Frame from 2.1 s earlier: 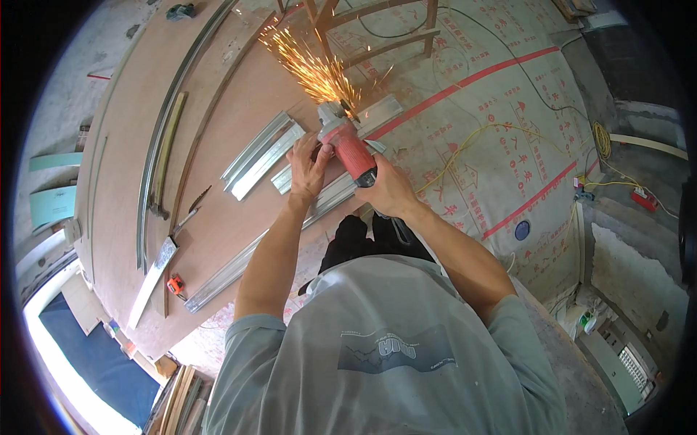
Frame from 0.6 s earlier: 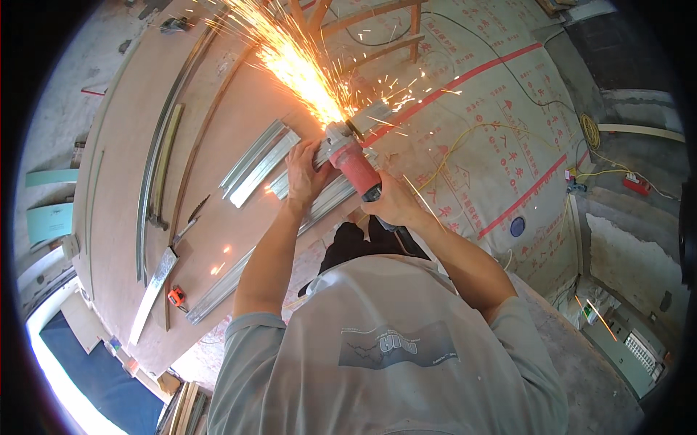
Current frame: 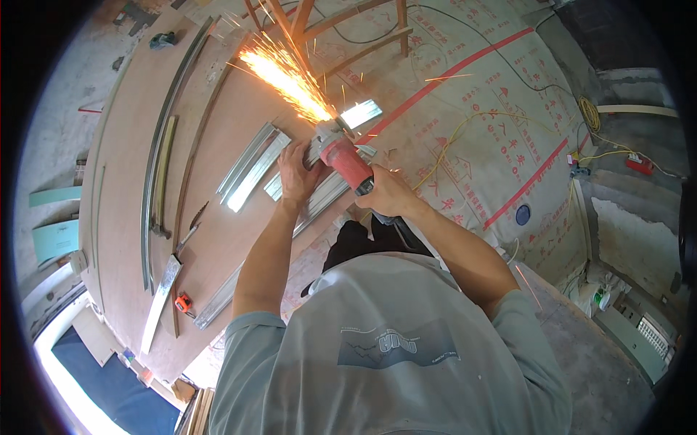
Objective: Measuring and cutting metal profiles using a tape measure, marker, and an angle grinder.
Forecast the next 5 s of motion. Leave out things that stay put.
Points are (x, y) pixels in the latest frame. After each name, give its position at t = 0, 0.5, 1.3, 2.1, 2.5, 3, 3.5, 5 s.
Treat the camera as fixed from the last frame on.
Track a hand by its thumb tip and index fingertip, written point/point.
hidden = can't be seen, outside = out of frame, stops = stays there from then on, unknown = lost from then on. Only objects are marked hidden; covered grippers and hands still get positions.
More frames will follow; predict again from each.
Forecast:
red angle grinder: (344, 159) (383, 148) (237, 282) (232, 306) (251, 318) (292, 358) (269, 334) (267, 346)
short metal profile: (258, 172) (258, 172) (258, 172) (258, 172) (251, 175) (253, 180) (315, 155) (325, 186)
left hand: (319, 162)/(309, 140) (319, 159)/(300, 137) (234, 278)/(236, 265) (230, 307)/(230, 290) (255, 323)/(251, 305) (295, 360)/(284, 344) (272, 336)/(265, 318) (266, 345)/(263, 330)
right hand: (360, 201)/(372, 181) (385, 199)/(393, 179) (274, 257)/(264, 237) (315, 165)/(294, 152) (273, 162)/(262, 152) (278, 154)/(270, 154) (314, 159)/(306, 162) (327, 191)/(302, 181)

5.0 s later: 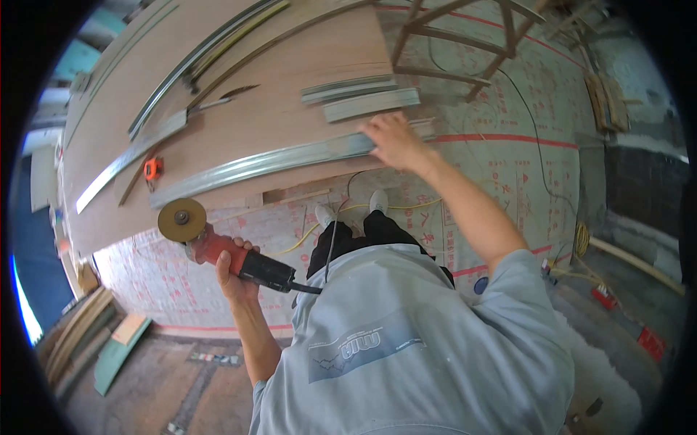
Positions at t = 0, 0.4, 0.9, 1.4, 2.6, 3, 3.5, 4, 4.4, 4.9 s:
red angle grinder: (223, 256) (232, 246) (236, 242) (240, 241) (300, 185) (305, 184) (309, 183) (309, 190) (311, 202) (297, 212)
short metal profile: (381, 139) (390, 144) (387, 145) (389, 146) (371, 148) (372, 147) (375, 148) (377, 147) (378, 147) (375, 108)
left hand: (224, 254)/(227, 238) (231, 246)/(236, 227) (236, 242)/(242, 225) (240, 241)/(246, 225) (318, 186)/(307, 180) (319, 183)/(314, 180) (323, 183)/(319, 181) (324, 190)/(319, 186) (325, 203)/(321, 199) (313, 215)/(310, 209)
right hand: (373, 147)/(361, 124) (362, 149)/(355, 137) (361, 149)/(356, 139) (361, 150)/(356, 140) (370, 157)/(360, 134) (375, 157)/(362, 133) (376, 157)/(363, 134) (374, 157)/(362, 134) (372, 152)/(360, 132) (367, 117)/(354, 96)

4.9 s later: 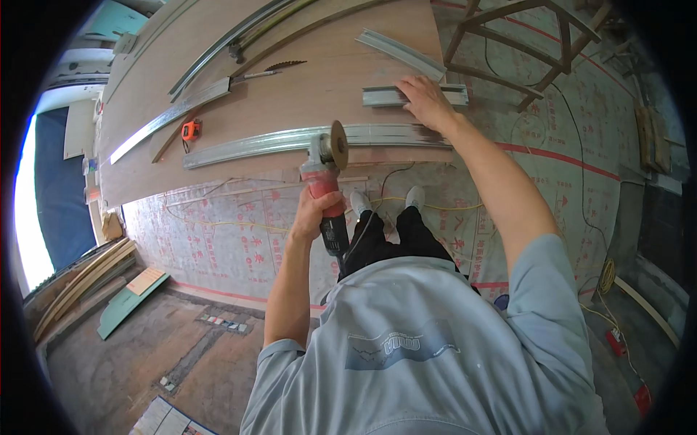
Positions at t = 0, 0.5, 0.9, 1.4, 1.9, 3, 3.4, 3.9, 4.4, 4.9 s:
red angle grinder: (325, 190) (397, 142) (499, 183) (475, 163) (446, 150) (446, 151) (448, 155) stops
long metal profile: (305, 139) (305, 139) (339, 134) (394, 133) (393, 131) stops
left hand: (339, 196)/(338, 190) (402, 164)/(397, 137) (332, 150)/(335, 125) (427, 147)/(433, 125) (428, 150)/(429, 129) stops
right hand: (407, 107)/(396, 84) (398, 193)/(413, 165) (471, 214)/(487, 201) (459, 196)/(476, 185) (436, 184)/(456, 174) (435, 186)/(453, 176) (436, 188)/(454, 179) (435, 190)/(454, 183) (433, 193)/(453, 186) (434, 197)/(451, 189)

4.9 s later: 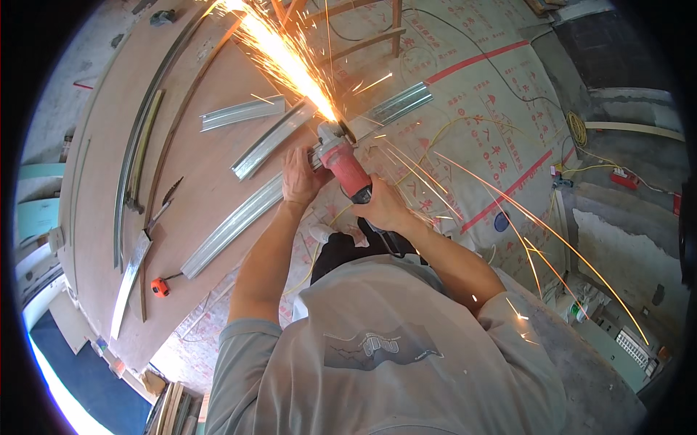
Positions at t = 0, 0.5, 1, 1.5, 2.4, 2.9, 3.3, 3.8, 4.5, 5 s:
red angle grinder: (344, 167) (346, 169) (347, 171) (348, 172) (374, 187) (295, 229) (300, 309) (292, 321) (303, 313) (303, 335)
long metal profile: (277, 187) (278, 186) (277, 187) (275, 187) (266, 196) (269, 190) stops
short metal profile: hidden hidden hidden hidden hidden (386, 127) (386, 127) (369, 123) (345, 118) (354, 75)
short metal profile: hidden hidden hidden hidden hidden (345, 130) (345, 130) (345, 130) (343, 119) (351, 80)
left hand: (332, 168)/(313, 150) (333, 167)/(313, 152) (328, 165)/(312, 153) (327, 164)/(312, 151) (319, 172)/(301, 150) (314, 229)/(311, 218) (289, 304)/(299, 305) (285, 317)/(288, 317) (286, 311)/(286, 313) (291, 333)/(295, 330)
right hand: (356, 209)/(367, 189) (357, 210)/(369, 190) (357, 212)/(371, 191) (359, 214)/(373, 196) (379, 229)/(392, 207) (348, 248)/(334, 216) (382, 157)/(383, 161) (361, 137)/(369, 134) (353, 134)/(358, 125) (373, 96)/(363, 76)

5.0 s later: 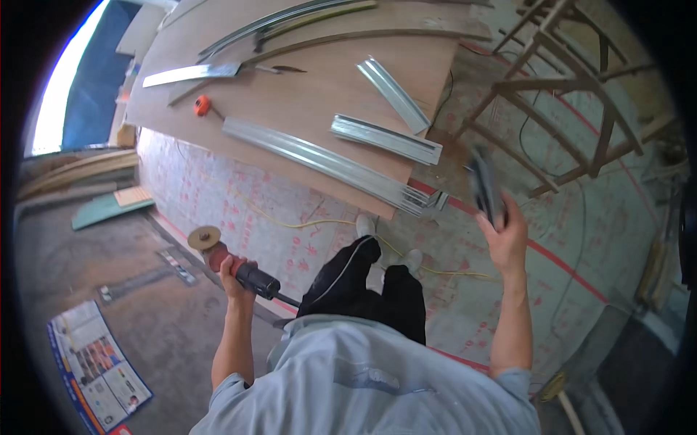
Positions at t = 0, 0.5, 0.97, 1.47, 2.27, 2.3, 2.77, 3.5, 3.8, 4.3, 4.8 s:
red angle grinder: (234, 268) (239, 252) (238, 247) (270, 283) (256, 271) (254, 270) (268, 258) (310, 232) (313, 222) (299, 221) (307, 215)
long metal profile: (321, 161) (321, 161) (304, 158) (324, 136) (310, 122) stops
short metal profile: (488, 187) (371, 98) (368, 89) (368, 89) (357, 67) (367, 62) (338, 177) (321, 183) (327, 182) stops
short metal profile: (481, 190) (364, 103) (361, 91) stops
left hand: (229, 256)/(235, 258) (233, 245)/(243, 240) (231, 242)/(242, 235) (264, 279)/(272, 268) (244, 272)/(254, 252) (245, 271)/(254, 252) (253, 255)/(268, 237) (295, 219)/(306, 218) (303, 207)/(313, 208) (291, 205)/(300, 207) (299, 200)/(307, 203)
right hand: (478, 215)/(492, 194) (383, 116)/(392, 98) (377, 199)/(369, 170) (371, 157)/(360, 132) (389, 79)/(386, 72) (394, 75)/(392, 68) (377, 181)/(378, 178) (339, 179)/(346, 181) stops

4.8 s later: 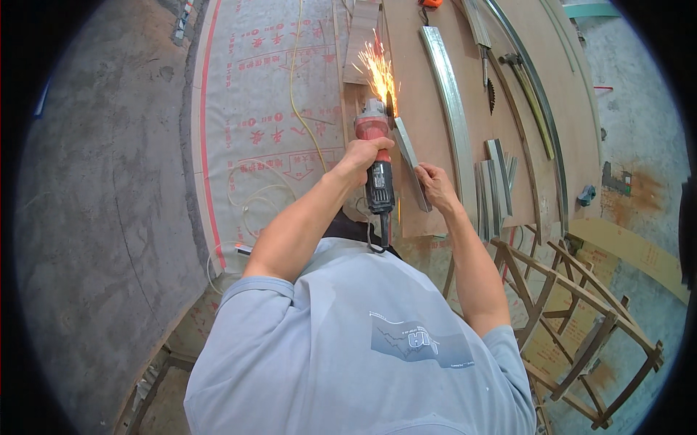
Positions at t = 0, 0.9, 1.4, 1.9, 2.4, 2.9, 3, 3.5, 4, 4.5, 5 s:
red angle grinder: (376, 152) (387, 148) (388, 149) (390, 152) (393, 154) (384, 156) stops
left hand: (391, 142)/(385, 147) (399, 136)/(397, 135) (399, 137)/(399, 137) (401, 141)/(402, 142) (403, 144)/(402, 143) (395, 145)/(396, 146) (389, 145)/(390, 147) (383, 145)/(388, 145) (386, 145)/(389, 148) stops
right hand: (415, 167)/(410, 173) (416, 168)/(411, 174) (417, 169)/(412, 174) (417, 169)/(412, 176) (417, 168)/(411, 174) (424, 167)/(424, 164) (427, 168)/(432, 156) (404, 188)/(412, 170) (404, 189)/(409, 179) stops

